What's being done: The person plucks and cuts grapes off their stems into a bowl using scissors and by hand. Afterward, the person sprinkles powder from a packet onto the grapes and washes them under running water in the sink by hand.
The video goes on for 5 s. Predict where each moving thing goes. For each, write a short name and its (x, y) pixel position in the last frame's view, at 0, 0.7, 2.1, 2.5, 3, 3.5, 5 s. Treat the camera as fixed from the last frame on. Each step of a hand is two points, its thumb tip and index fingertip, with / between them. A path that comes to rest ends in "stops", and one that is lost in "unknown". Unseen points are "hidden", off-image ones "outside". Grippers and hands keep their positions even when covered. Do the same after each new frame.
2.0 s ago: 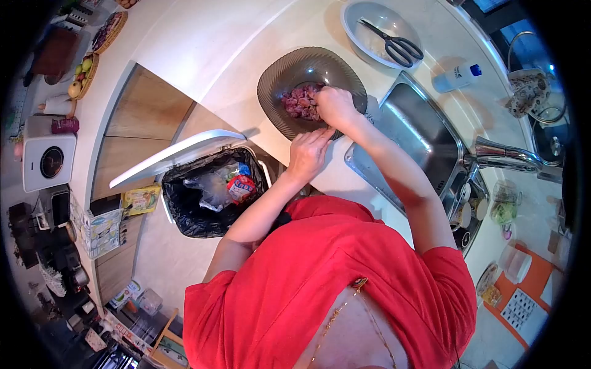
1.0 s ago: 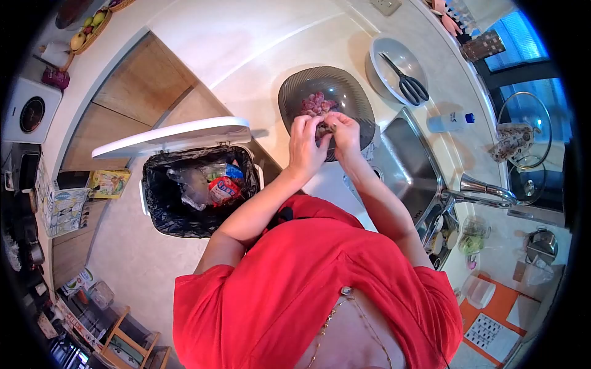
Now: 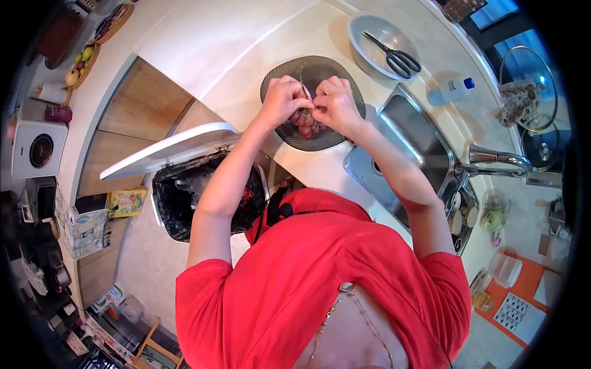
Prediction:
bunch of red grapes: (306, 119) (303, 124) (336, 85) (336, 87) (332, 91) (320, 105) (315, 96)
left hand: (310, 102)/(304, 98) (306, 113)/(306, 95) (304, 105)/(302, 94) (328, 84)/(324, 78) (324, 87)/(323, 84) (316, 90)/(318, 89) (311, 77)/(306, 78)
right hand: (316, 112)/(317, 107) (309, 121)/(309, 118) (345, 73)/(343, 70) (338, 73)/(338, 78) (335, 79)/(333, 85) (339, 85)/(334, 85) (350, 79)/(349, 77)

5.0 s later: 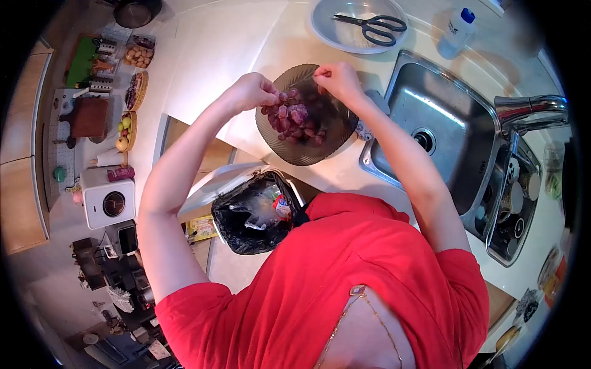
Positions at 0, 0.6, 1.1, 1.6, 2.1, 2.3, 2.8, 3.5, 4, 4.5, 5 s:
bunch of red grapes: (288, 114) (302, 124) (293, 120) (293, 126) (294, 128) (295, 125) (299, 119) (290, 126) (293, 123) (293, 126) (287, 128)
long grape stem: hidden hidden hidden hidden hidden hidden hidden (245, 97) (253, 110) (249, 101) (246, 92)
left hand: (275, 100)/(274, 102) (290, 127)/(292, 125) (275, 124)/(276, 118) (279, 108)/(283, 106) (282, 109)/(284, 105) (284, 111)/(288, 104) (278, 111)/(278, 108) (277, 113)/(279, 108) (283, 111)/(284, 105) (285, 117)/(287, 115) (271, 120)/(271, 119)
right hand: (318, 80)/(318, 79) (313, 53)/(311, 51) (314, 93)/(311, 87) (295, 101)/(291, 96) (297, 113)/(296, 109) (299, 114)/(302, 107) (311, 85)/(312, 81) (287, 108)/(286, 102) (292, 103)/(293, 105) (298, 111)/(300, 115) (299, 93)/(297, 98)

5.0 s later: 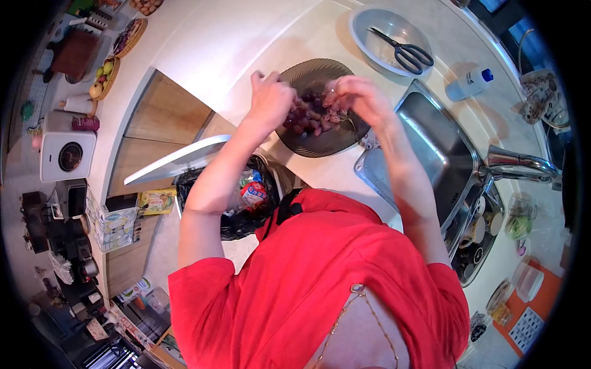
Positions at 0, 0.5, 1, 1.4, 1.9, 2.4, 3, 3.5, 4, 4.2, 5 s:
dark kitchen scissors: (402, 50) (402, 50) (402, 50) (402, 50) (402, 50) (402, 50) (396, 49) (353, 109) (324, 106) (326, 107) (302, 142)
long grape stem: (281, 64) (281, 54) (301, 62) (307, 72) (304, 70) (301, 68) (281, 58) (290, 54) (279, 55) (280, 54) hidden
left hand: (293, 102)/(292, 100) (297, 88)/(299, 90) (307, 88)/(303, 91) (314, 99)/(311, 103) (303, 96)/(303, 105) (295, 91)/(302, 93) (295, 80)/(298, 80) (295, 79)/(295, 81) (287, 79)/(286, 80) (288, 78)/(287, 78) (232, 213)/(222, 205)
right hand: (342, 85)/(338, 89) (334, 90)/(338, 84) (311, 99)/(314, 91) (317, 95)/(317, 91) (319, 93)/(319, 91) (341, 91)/(334, 83) (405, 59)/(404, 43) (363, 126)/(365, 99) (330, 117)/(327, 93) (332, 121)/(331, 100) (306, 162)/(309, 132)

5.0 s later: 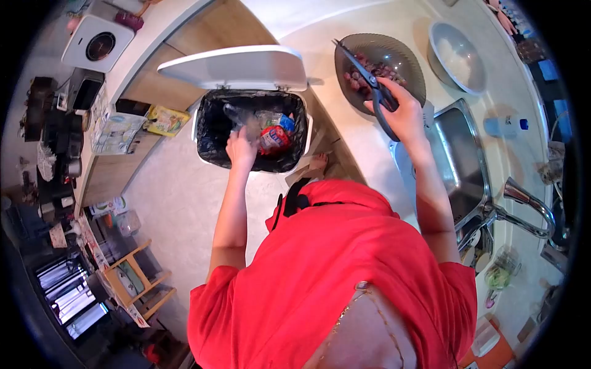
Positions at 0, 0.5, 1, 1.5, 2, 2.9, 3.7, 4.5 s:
bunch of red grapes: (373, 79) (373, 79) (373, 79) (376, 79) (374, 85) (375, 96) (384, 94) (383, 95)
dark kitchen scissors: (372, 86) (465, 70) (417, 88) (412, 86) (416, 95) (421, 117) (415, 119) (415, 115)
left hand: (255, 140)/(248, 128) (353, 90)/(357, 77) (367, 67)/(365, 59) (365, 59)/(366, 56) (360, 76)/(369, 75) (359, 88)/(357, 85) (372, 83)/(378, 81) (383, 85)/(383, 77)
right hand: (369, 104)/(380, 81) (463, 72)/(472, 70) (428, 94)/(399, 98) (420, 95)/(396, 100) (417, 104)/(399, 105) (423, 126)/(403, 123) (412, 129)/(393, 120) (403, 129)/(392, 118)

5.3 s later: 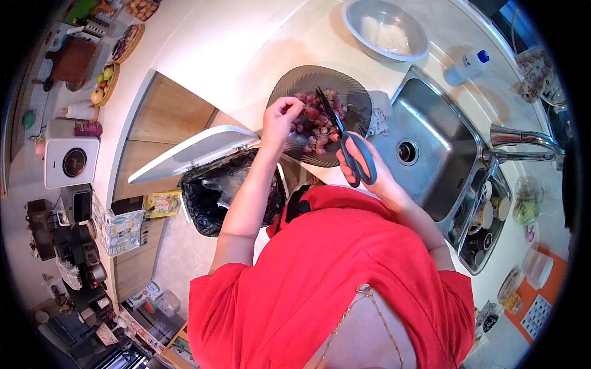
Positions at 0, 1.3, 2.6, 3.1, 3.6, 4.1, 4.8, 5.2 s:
bunch of red grapes: (318, 120) (318, 120) (320, 106) (321, 107) (319, 113) stops
dark kitchen scissors: (344, 137) (371, 127) (347, 143) (344, 144) (346, 146) (348, 142) (403, 51) (406, 41)
left hand: (301, 105)/(301, 105) (308, 114)/(302, 101) (307, 114)/(309, 97) (311, 117)/(307, 88) (308, 114)/(308, 67) (311, 115)/(305, 69) (310, 36)/(302, 27) (281, 23)/(275, 20)
right hand: (348, 137)/(338, 138) (373, 131)/(366, 126) (357, 146)/(343, 147) (349, 147)/(338, 149) (349, 151)/(338, 149) (349, 149)/(341, 145) (401, 58)/(407, 48) (407, 47)/(412, 37)

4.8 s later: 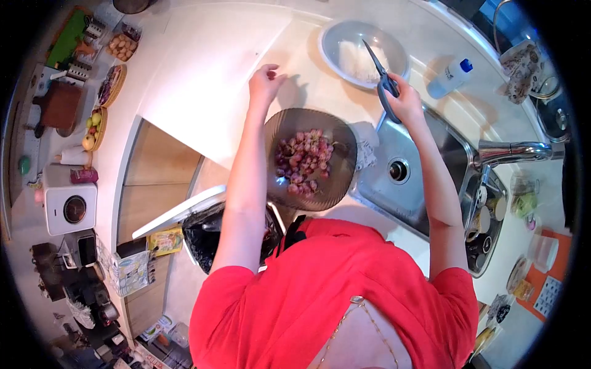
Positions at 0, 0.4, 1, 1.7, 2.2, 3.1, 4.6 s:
smoky brown ribbed bowl: (306, 159) (306, 159) (306, 159) (302, 160) (390, 175) (402, 175) (427, 181)
dark kitchen scissors: (383, 78) (386, 64) (373, 63) stops
left hand: (287, 77)/(278, 67) (258, 60)/(251, 57) (258, 56)/(256, 58) (246, 242)/(242, 238) (341, 206)/(334, 194) (377, 179)/(374, 168) (399, 164)/(405, 159)
right hand: (382, 89)/(387, 75) (387, 73)/(391, 59) (359, 145)/(359, 138) (339, 184)/(332, 170) (414, 214)/(411, 193) (412, 195)/(409, 192) (495, 149)/(495, 137)

